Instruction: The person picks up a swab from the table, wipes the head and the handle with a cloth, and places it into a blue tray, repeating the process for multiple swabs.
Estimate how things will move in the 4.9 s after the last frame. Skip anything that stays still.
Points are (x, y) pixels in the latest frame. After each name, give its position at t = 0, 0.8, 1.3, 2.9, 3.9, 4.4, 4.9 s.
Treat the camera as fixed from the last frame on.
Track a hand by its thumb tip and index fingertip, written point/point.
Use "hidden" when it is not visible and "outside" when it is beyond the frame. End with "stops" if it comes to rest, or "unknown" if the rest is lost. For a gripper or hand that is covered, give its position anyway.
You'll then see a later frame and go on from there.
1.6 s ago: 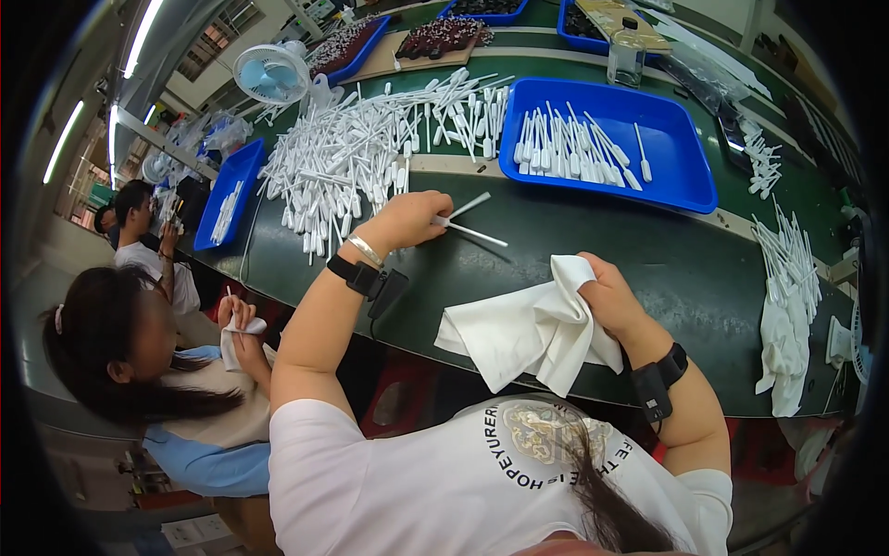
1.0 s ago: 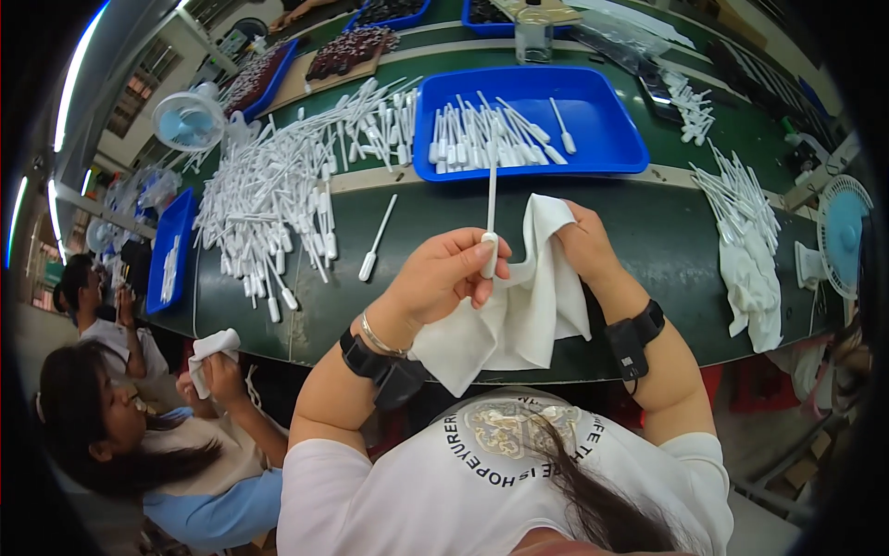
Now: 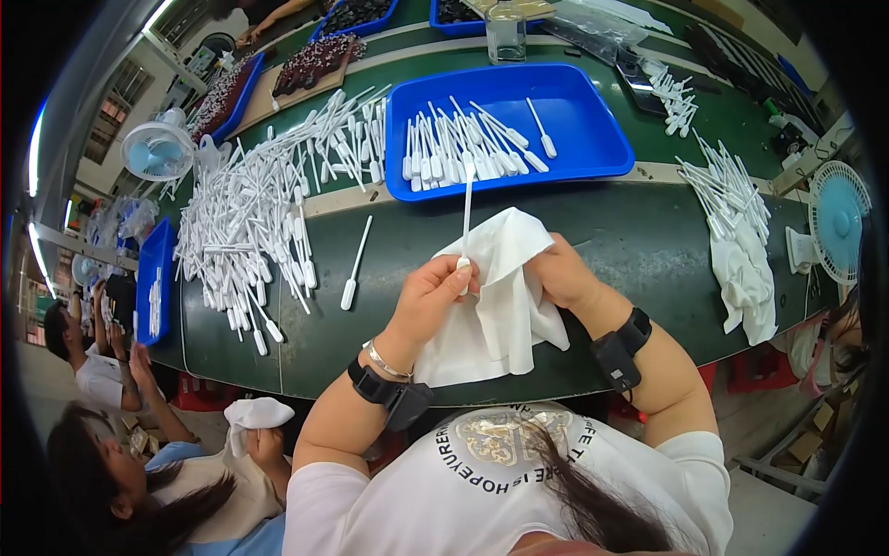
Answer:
white wiping cloth: (493, 299) (504, 292) (511, 285) (469, 334) (475, 332) (481, 343) (479, 344)
white swab: (467, 229) hidden hidden (427, 265) (423, 277) (435, 288) (431, 285)
left hand: (465, 270)/(475, 274) (485, 303)/(489, 298) (468, 293)/(492, 294) (435, 261)/(441, 271) (425, 271)/(434, 274) (448, 285)/(454, 291) (439, 280)/(443, 285)
right hand: (514, 248)/(496, 242) (528, 245)/(522, 226) (548, 234)/(538, 217) (487, 289)/(476, 276) (488, 291)/(475, 284) (486, 315)/(475, 306) (491, 317)/(472, 302)

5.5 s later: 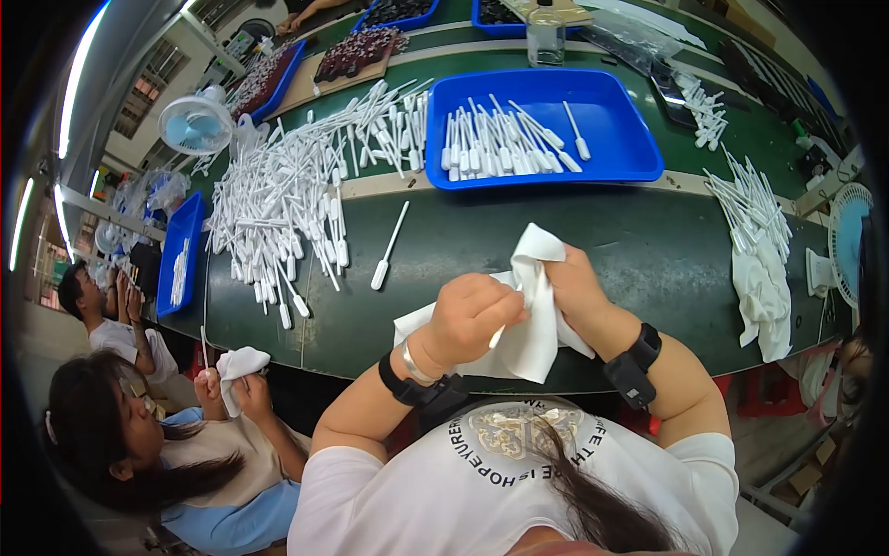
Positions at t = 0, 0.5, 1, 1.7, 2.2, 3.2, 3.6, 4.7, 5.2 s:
white wiping cloth: (528, 313) (494, 320) (493, 326) (487, 326) (540, 297) (514, 307) (548, 275) (550, 276) (522, 304)
white swab: (511, 309) (508, 94) (512, 120) hidden hidden hidden hidden hidden hidden
white swab: (390, 246) hidden hidden (391, 252) (511, 249) (525, 226) (532, 237) (552, 265) (539, 224)
left hand: (522, 310)/(518, 300) (517, 85)/(521, 102) (514, 107)/(512, 124) (389, 274)/(373, 269) (498, 269)/(517, 271) (514, 268)/(516, 265) (540, 300)/(547, 299) (536, 288)/(535, 280) (521, 268)/(518, 269)
right hand: (533, 253)/(519, 252) (516, 267)/(507, 261) (509, 277)/(502, 271) (522, 278)/(512, 275) (551, 237)/(537, 230) (526, 272)/(522, 259) (574, 230)/(570, 218) (594, 213)/(581, 203) (534, 261)/(519, 254)

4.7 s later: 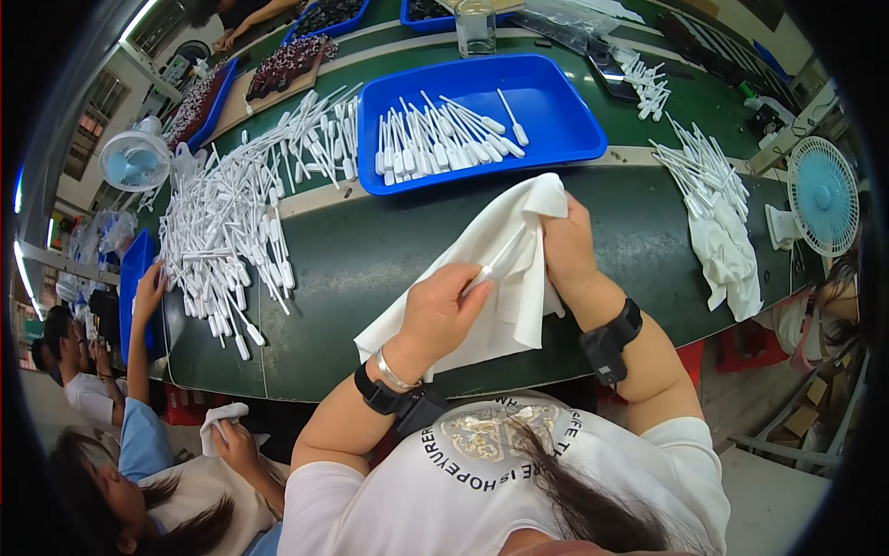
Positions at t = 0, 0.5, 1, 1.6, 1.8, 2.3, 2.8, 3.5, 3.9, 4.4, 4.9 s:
white wiping cloth: (500, 271) (474, 304) (465, 327) (469, 287) (477, 291) (441, 324) (445, 325) (499, 255) (508, 250) (492, 258) (481, 256)
white swab: (497, 261) (481, 219) (413, 259) (494, 292) (490, 309) (386, 138) hidden hidden hidden hidden hidden
bunch of white swabs: (329, 142) (329, 142) (329, 142) (329, 142) (329, 142) (329, 142) (329, 142) (322, 125) (319, 132) (313, 124) (318, 119)
left hand: (486, 286)/(484, 277) (468, 268)/(465, 268) (398, 244)/(409, 252) (497, 325)/(504, 315) (485, 321)/(491, 313) (388, 143)/(396, 133) (337, 137)/(331, 116) (377, 130)/(354, 115) (366, 128)/(335, 108) (336, 142)/(316, 126) (314, 141)/(307, 127)
right hand: (538, 201)/(523, 192) (480, 258)/(464, 253) (465, 287)/(454, 280) (486, 239)/(474, 236) (483, 241)/(471, 240) (466, 265)/(457, 264) (474, 267)/(464, 265) (529, 150)/(515, 154) (548, 152)/(531, 151) (538, 155)/(520, 154) (528, 153)/(511, 154)

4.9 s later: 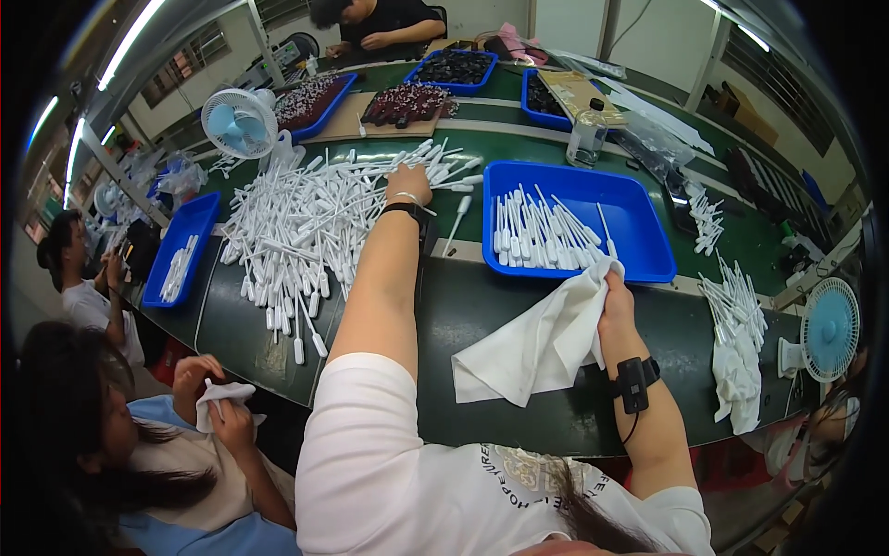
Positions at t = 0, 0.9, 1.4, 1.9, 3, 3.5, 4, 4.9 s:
bunch of white swabs: (433, 170) (446, 268) (451, 313) (447, 319) stops
small bunch of white swabs: hidden (429, 169) (429, 169) (424, 158) (440, 229) (456, 237) (455, 249) (440, 257)
left hand: (421, 187)/(417, 172) (429, 289)/(439, 265) (431, 323)/(441, 286) (429, 157)/(412, 144) (420, 242)/(413, 229) (455, 212)/(446, 204) (467, 222)/(454, 222) (505, 331)/(500, 327)
right hand: (608, 264)/(593, 261) (601, 261)/(586, 258) (603, 265)/(587, 261) (604, 277)/(588, 270) (605, 263)/(589, 259) (610, 262)/(594, 257) (603, 265)/(587, 262) (578, 329)/(561, 317)

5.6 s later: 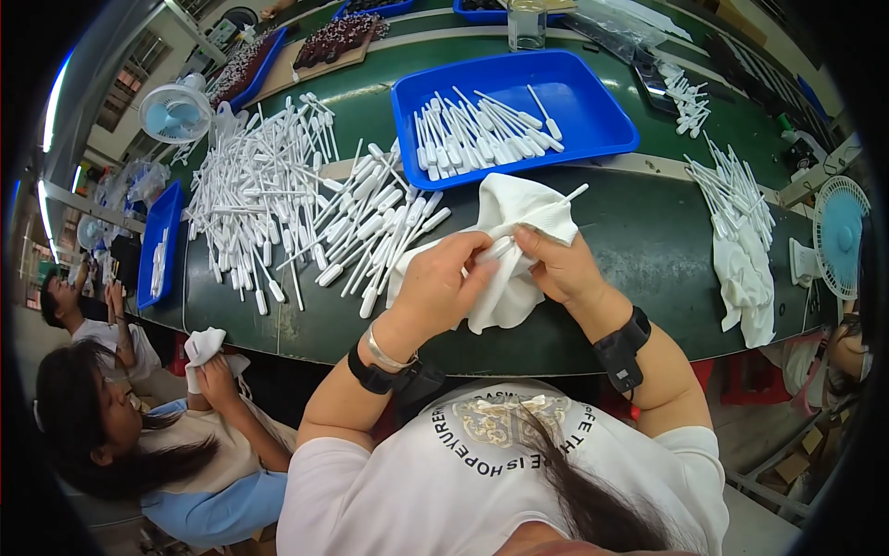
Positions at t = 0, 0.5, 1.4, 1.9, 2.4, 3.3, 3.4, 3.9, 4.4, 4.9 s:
white wiping cloth: (503, 250) (505, 248) (487, 269) (493, 258) (483, 284) (503, 281) (502, 265) (483, 272) (479, 285) (478, 287)
white swab: (528, 225) (510, 243) (503, 243) (519, 219) (445, 225) (507, 246) (487, 208) (418, 132) hidden hidden
left hand: (487, 259)/(486, 243) (477, 277)/(477, 280) (480, 283)/(482, 282) (471, 256)/(471, 248) (417, 200)/(430, 211) (498, 281)/(507, 282) (487, 217)/(489, 213) (407, 119)/(410, 111) (403, 222)/(396, 218) (369, 304)/(356, 299)
right hand: (521, 232)/(510, 204) (517, 232)/(514, 206) (486, 261)/(476, 263) (497, 254)/(490, 240) (493, 260)/(481, 248) (513, 223)/(492, 228) (532, 207)/(507, 210) (522, 209)/(494, 211) (510, 231)/(491, 235) (507, 232)/(491, 237)

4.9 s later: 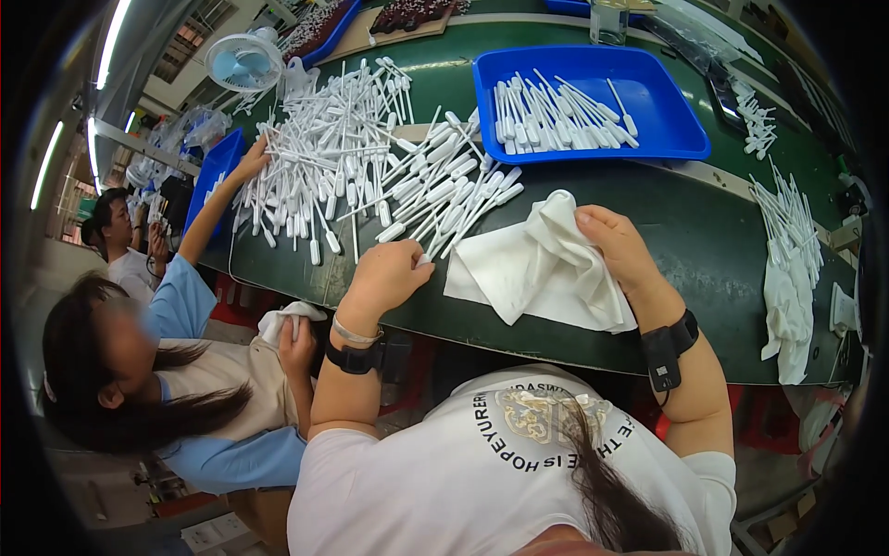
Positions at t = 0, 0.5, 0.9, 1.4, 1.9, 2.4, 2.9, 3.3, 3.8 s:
white wiping cloth: (542, 267) (565, 253) (557, 262) (566, 245) (582, 240) (570, 245) (535, 268) (535, 278) (541, 276)
white swab: (433, 239) (520, 197) (556, 198) (578, 242) (581, 249) (553, 195) (524, 209) (487, 222) (494, 217)
left hand: (428, 269)/(415, 262) (516, 246)/(527, 250) (544, 242)/(552, 249) (556, 275)/(556, 276) (550, 262)/(561, 286) (545, 243)/(552, 259) (510, 221)/(518, 232) (462, 203)/(477, 217) (463, 198)/(478, 211)
right hand: (578, 216)/(561, 219) (601, 200)/(578, 198) (583, 223)/(571, 214) (591, 216)/(585, 198) (620, 197)/(602, 188) (602, 203)/(577, 204) (550, 257)/(541, 241) (549, 254)/(537, 250) (559, 241)/(548, 234)

